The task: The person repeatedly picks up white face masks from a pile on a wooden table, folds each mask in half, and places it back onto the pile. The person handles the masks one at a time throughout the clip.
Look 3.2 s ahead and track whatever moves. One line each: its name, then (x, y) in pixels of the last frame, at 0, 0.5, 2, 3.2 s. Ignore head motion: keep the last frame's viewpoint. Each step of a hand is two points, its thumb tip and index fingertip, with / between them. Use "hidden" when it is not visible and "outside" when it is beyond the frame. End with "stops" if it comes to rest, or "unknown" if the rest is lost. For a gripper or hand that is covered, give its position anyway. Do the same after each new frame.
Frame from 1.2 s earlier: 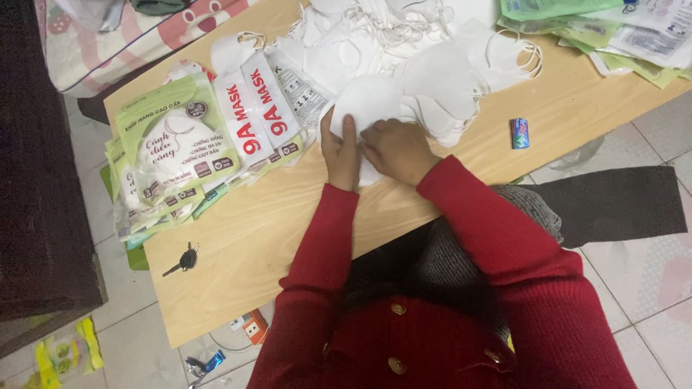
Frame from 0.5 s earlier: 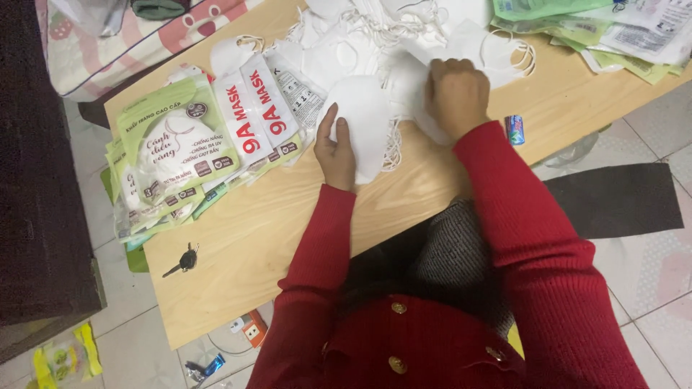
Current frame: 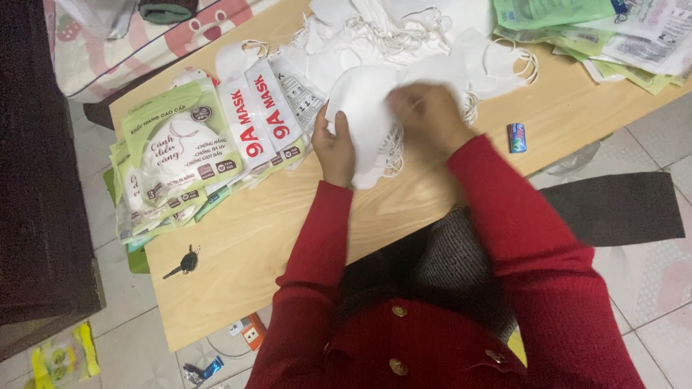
white face mask: (365, 113) (365, 133) hidden hidden
white face mask: (438, 78) (431, 100) (360, 126) hidden
white face mask: hidden hidden (435, 86) (357, 112)
left hand: (339, 114)/(333, 100) (340, 131)/(340, 116) (349, 127)/(317, 102) (338, 112)/(338, 104)
right hand: (389, 101)/(388, 100) (458, 76)/(453, 45) (382, 99)/(384, 94) (383, 97)/(388, 91)

